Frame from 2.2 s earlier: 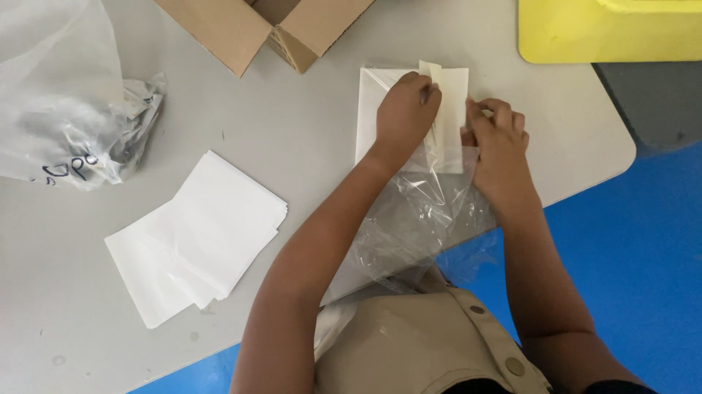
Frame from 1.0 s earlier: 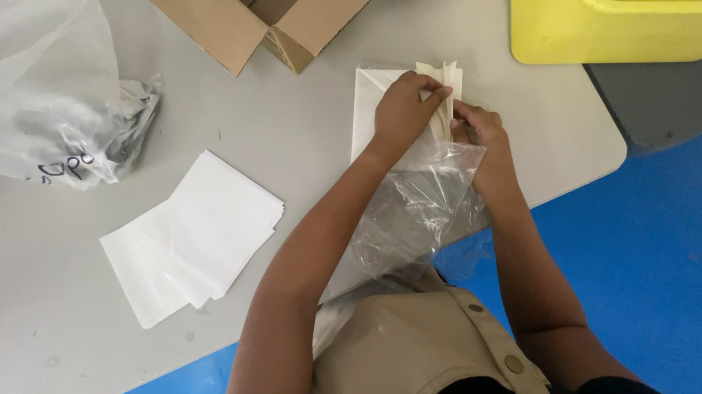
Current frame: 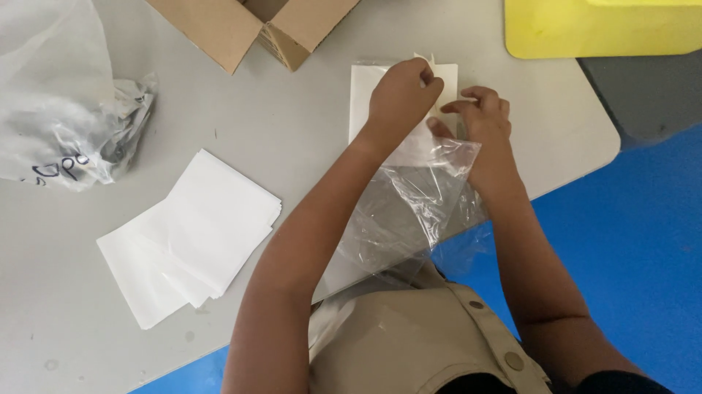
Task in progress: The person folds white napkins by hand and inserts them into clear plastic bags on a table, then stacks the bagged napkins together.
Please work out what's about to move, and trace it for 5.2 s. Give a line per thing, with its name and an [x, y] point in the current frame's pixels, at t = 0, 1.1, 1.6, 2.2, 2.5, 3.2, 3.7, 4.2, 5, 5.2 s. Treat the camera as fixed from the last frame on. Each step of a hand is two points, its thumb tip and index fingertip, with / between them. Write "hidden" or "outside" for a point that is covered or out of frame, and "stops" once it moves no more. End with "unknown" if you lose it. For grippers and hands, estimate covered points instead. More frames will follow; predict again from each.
loose stack of white napkins: [192, 238] [192, 238] [192, 238] [216, 258] [205, 257] [230, 250] [216, 240] [211, 236] [139, 213] [131, 228]
thin bunch of white napkins: [428, 88] [528, 31] [247, 183] [251, 222] [196, 230] [228, 239] [208, 229] [208, 241] hidden hidden
left hand: [437, 83]/[427, 84] [386, 213]/[398, 184] [208, 327]/[215, 307] [131, 285]/[147, 280] [138, 264]/[161, 277] [183, 271]/[176, 259] [167, 281]/[152, 264] [179, 285]/[155, 260] [85, 259]/[71, 251] [69, 279]/[33, 267]
right hand: [435, 120]/[448, 106] [591, 16]/[592, 18] [260, 146]/[249, 136] [216, 205]/[196, 202] [232, 266]/[215, 277] [242, 290]/[226, 259] [228, 191]/[228, 146] [244, 226]/[236, 179] [160, 212]/[156, 187] [151, 219]/[126, 180]

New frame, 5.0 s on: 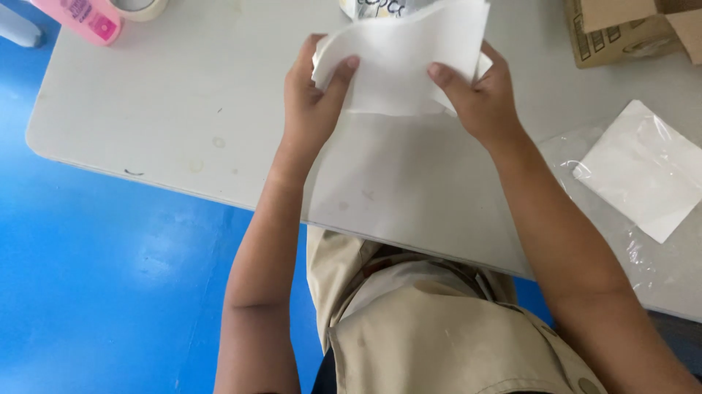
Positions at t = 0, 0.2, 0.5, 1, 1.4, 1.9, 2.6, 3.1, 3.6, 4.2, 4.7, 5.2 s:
white plastic bag marked 60 pcs: [378, 9] [378, 9] [378, 9] [378, 9] [378, 9] [378, 9] [378, 9] outside outside outside [474, 30] [469, 57]
loose stack of white napkins: [400, 63] [402, 67] [407, 93] [406, 86] [410, 99] [404, 109] [401, 106] [542, 57] outside [539, 9] [480, 17] [422, 44]
left hand: [355, 63]/[348, 50] [354, 65]/[342, 36] [368, 106]/[358, 80] [370, 90]/[355, 76] [353, 119]/[345, 85] [355, 123]/[352, 95] [359, 122]/[348, 75] unknown
right hand: [433, 71]/[436, 53] [445, 67]/[452, 24] [435, 105]/[440, 71] [440, 103]/[440, 85] [452, 109]/[452, 86] [452, 117]/[454, 93] [447, 120]/[447, 85] [585, 65]/[600, 36] outside outside [534, 24]/[506, 27] [529, 28]/[506, 21]

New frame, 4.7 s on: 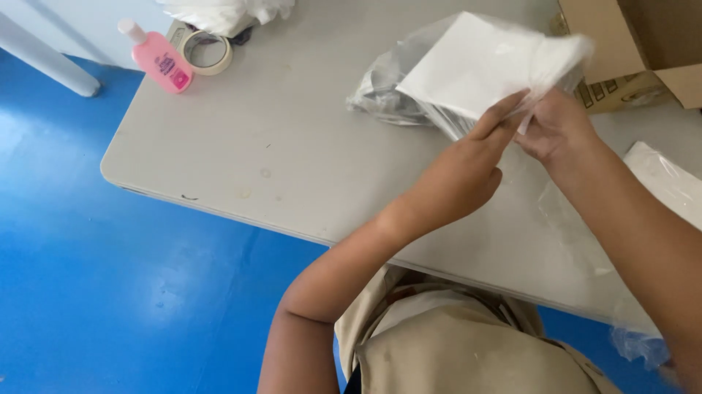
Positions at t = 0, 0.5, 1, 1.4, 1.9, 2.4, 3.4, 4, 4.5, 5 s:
white plastic bag marked 60 pcs: [461, 71] [458, 86] [453, 84] [440, 80] [435, 180] [433, 213] [423, 201] [430, 222] [523, 264] [407, 155]
loose stack of white napkins: [472, 68] [420, 88] [436, 97] [413, 105] [446, 197] [429, 222] [403, 205] [424, 223] [541, 191] [424, 132]
left hand: [486, 167]/[526, 110] [506, 168]/[531, 101] [434, 87]/[448, 87] [335, 21]/[340, 17] [430, 237]/[431, 199] [414, 201]/[425, 182] [474, 186]/[497, 181] [485, 196]/[481, 216] [516, 157]/[513, 149] [413, 133]/[406, 134]
right hand: [516, 74]/[493, 76] [511, 76]/[492, 70] [520, 101]/[516, 87] [557, 98]/[553, 93] [488, 134]/[488, 123] [433, 201]/[416, 173] [435, 209]/[424, 193] [562, 162]/[562, 157] [552, 94]/[550, 92] [412, 140]/[401, 151]

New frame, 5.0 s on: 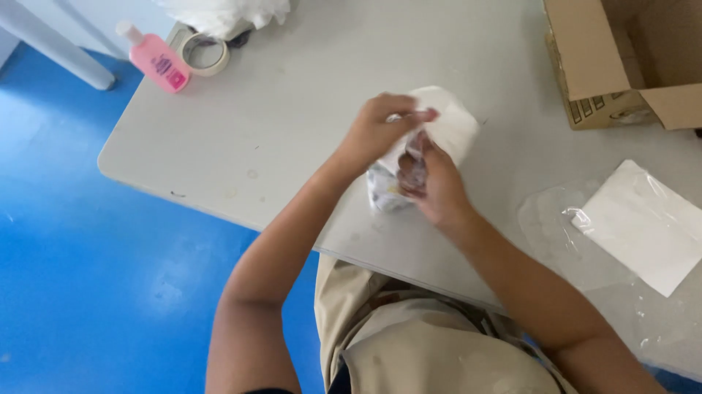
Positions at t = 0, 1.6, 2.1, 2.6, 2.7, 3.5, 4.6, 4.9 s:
white plastic bag marked 60 pcs: [422, 148] [562, 199] hidden hidden hidden hidden hidden hidden
loose stack of white napkins: [441, 123] [561, 158] hidden hidden hidden hidden hidden hidden
neat stack of white napkins: [644, 225] [644, 225] [644, 225] [644, 225] [644, 225] outside [699, 241] [674, 235]
clear plastic bag: [565, 235] [565, 235] [565, 235] [553, 176] [552, 148] stops
torn clear plastic wrapper: [653, 317] [653, 317] [653, 317] [653, 317] [653, 317] [653, 317] [515, 54] [537, 67]
left hand: [429, 123]/[422, 125] [550, 224]/[554, 178] [584, 193]/[589, 150] [514, 165]/[508, 157] [540, 145]/[546, 113] [692, 174]/[680, 161] [400, 92]/[380, 63] [476, 152]/[497, 142]
right hand: [428, 131]/[416, 143] [563, 173]/[549, 141] unknown

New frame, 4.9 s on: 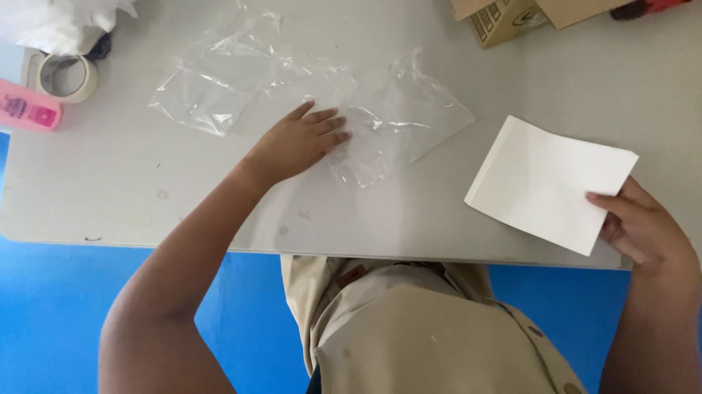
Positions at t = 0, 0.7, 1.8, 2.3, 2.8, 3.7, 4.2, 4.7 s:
neat stack of white napkins: [551, 184] [641, 171] [512, 169] [502, 168] [479, 175] [457, 192] [449, 191] [470, 125]
clear plastic bag: [397, 123] [390, 111] [406, 124] [396, 124] [379, 132] [354, 196] [347, 212] [403, 203]
left hand: [327, 149]/[347, 133] [348, 152]/[353, 146] [428, 186]/[433, 171] [433, 176]/[443, 150] [437, 172]/[440, 154] [413, 145]/[412, 153] [409, 172]/[407, 167] [433, 141]/[434, 136]
right hand: [594, 192]/[595, 172] [678, 207]/[685, 199] [552, 177]/[555, 156] [542, 177]/[544, 154] [519, 183]/[523, 158] [501, 189]/[496, 174] [492, 180]/[483, 162] [529, 79]/[506, 62]

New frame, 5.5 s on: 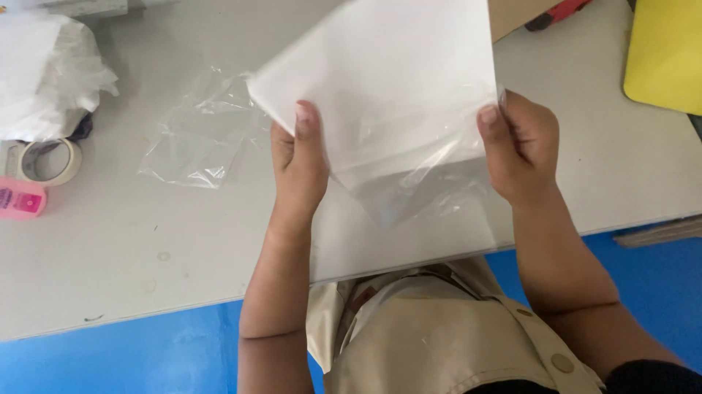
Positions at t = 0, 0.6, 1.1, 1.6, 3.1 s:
neat stack of white napkins: [389, 88] [430, 118] [464, 209] [481, 190] [411, 158]
clear plastic bag: [411, 164] [425, 144] [464, 211] [481, 184] [411, 158]
torn clear plastic wrapper: [203, 131] [203, 131] [203, 131] [203, 131] [252, 193]
left hand: [310, 119]/[329, 135] [341, 138]/[356, 121] [392, 215]/[364, 180] [379, 168]/[397, 151] [235, 186]/[233, 183]
right hand: [485, 115]/[476, 131] [509, 109]/[503, 113] [544, 183]/[545, 129] [559, 130]/[546, 115] [415, 141]/[409, 122]

